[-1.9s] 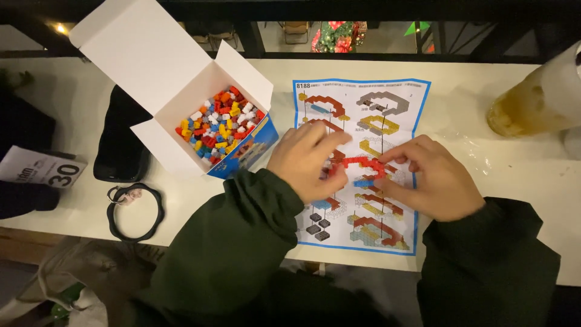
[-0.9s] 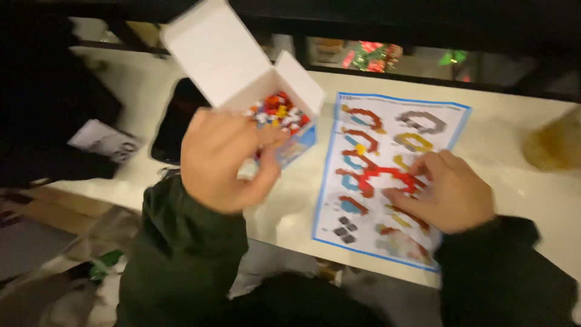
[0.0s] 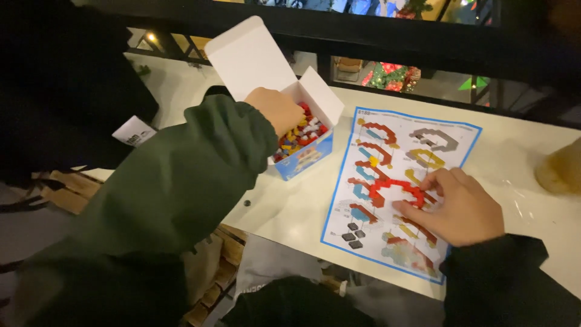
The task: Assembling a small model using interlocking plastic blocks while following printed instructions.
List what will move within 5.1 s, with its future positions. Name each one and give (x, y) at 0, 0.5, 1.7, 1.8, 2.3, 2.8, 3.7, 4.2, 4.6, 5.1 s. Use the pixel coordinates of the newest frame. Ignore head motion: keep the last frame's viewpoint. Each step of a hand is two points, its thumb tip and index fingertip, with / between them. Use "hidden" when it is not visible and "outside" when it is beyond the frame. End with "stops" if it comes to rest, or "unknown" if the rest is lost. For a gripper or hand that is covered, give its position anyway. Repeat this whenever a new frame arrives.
left hand: (281, 129)/(283, 125) (343, 173)/(338, 165) (378, 191)/(381, 190) (384, 191)/(384, 192) (390, 196)/(388, 194) (390, 199)/(388, 195) (392, 201)/(387, 195) (400, 192)/(389, 195) (404, 199)/(399, 215) (389, 192)/(383, 199)
right hand: (393, 204)/(422, 195) (419, 187)/(425, 190) (409, 208)/(424, 189) (409, 208)/(424, 190) (408, 207)/(424, 190) (408, 208)/(425, 191) (409, 209)/(425, 192) (411, 210)/(425, 190) (413, 215)/(425, 191) (409, 209)/(426, 193)

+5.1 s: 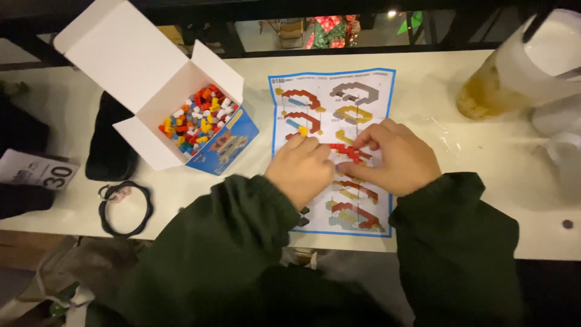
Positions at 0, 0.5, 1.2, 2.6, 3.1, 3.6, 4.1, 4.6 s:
red arch-shaped block assembly: (341, 149) (334, 147) (331, 146) (339, 148) (333, 148) (328, 146) stops
left hand: (326, 159)/(320, 168) (320, 171)/(330, 159) (323, 170)/(319, 164) (328, 154)/(323, 159) (322, 171)/(321, 165) (312, 172)/(319, 163) (307, 177)/(315, 167) (308, 177)/(315, 166)
right hand: (346, 172)/(361, 151) (345, 171)/(359, 150) (344, 172)/(359, 148) (348, 171)/(358, 150) (363, 155)/(362, 141) (348, 195)/(351, 166) (346, 192)/(346, 165) (347, 192)/(338, 169)

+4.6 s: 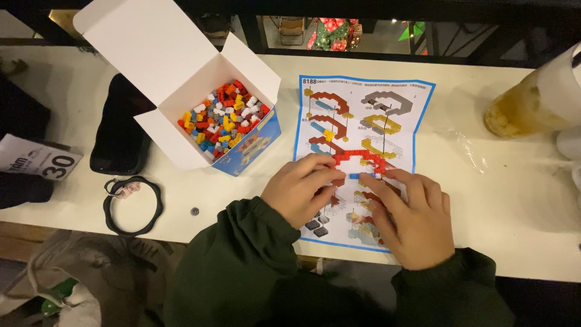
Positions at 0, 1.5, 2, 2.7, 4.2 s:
small blue brick: hidden hidden hidden (363, 162) (346, 173)
open blue and white box of bricks: (224, 121) (210, 131) (215, 131) (229, 123) (229, 123)
left hand: (334, 185)/(342, 175) (242, 164)/(132, 116) (243, 167)/(145, 116) (272, 202)/(284, 198) (345, 178)/(342, 166)
right hand: (374, 204)/(366, 179) (222, 125)/(220, 126) (206, 133)/(227, 122) (364, 175)/(360, 154) (365, 184)/(365, 162)

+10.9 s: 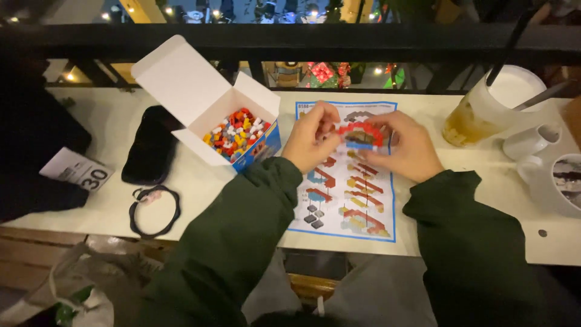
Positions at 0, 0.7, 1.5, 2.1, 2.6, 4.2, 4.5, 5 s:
red arch-shaped block assembly: (360, 128) (357, 120) (352, 121) (355, 129) (351, 129) (345, 136) (343, 137) (334, 134)
long blue brick: (360, 145) (358, 139) (354, 139) (356, 145) (353, 144) (347, 150) (344, 151) (341, 151)
left hand: (334, 137)/(338, 121) (333, 146)/(331, 113) (332, 142)/(334, 119) (314, 159)/(308, 112) (318, 167)/(304, 114) (320, 167)/(305, 113) (319, 166)/(307, 114) (314, 170)/(308, 116)
right hand: (363, 155)/(368, 120) (360, 146)/(368, 111) (358, 146)/(363, 112) (358, 152)/(368, 125) (355, 153)/(360, 124) (353, 157)/(355, 129) (353, 157)/(355, 129) unknown

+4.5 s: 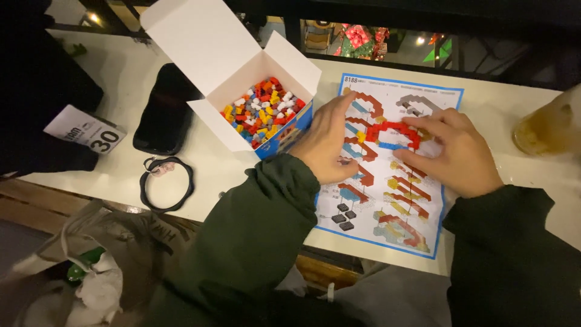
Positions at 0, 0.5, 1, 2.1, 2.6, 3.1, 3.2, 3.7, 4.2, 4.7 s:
small white brick: hidden hidden hidden (374, 82) (407, 145) (397, 141) (394, 136) (378, 150) (378, 153) (372, 148)
left hand: (358, 160)/(354, 95) (352, 164)/(354, 98) (352, 165)/(355, 99) (356, 161)/(359, 109) (355, 159)/(353, 133) (358, 160)/(359, 129) (362, 155)/(363, 133) (373, 152)/(372, 145) (373, 155)/(369, 148) (367, 148)/(362, 144)

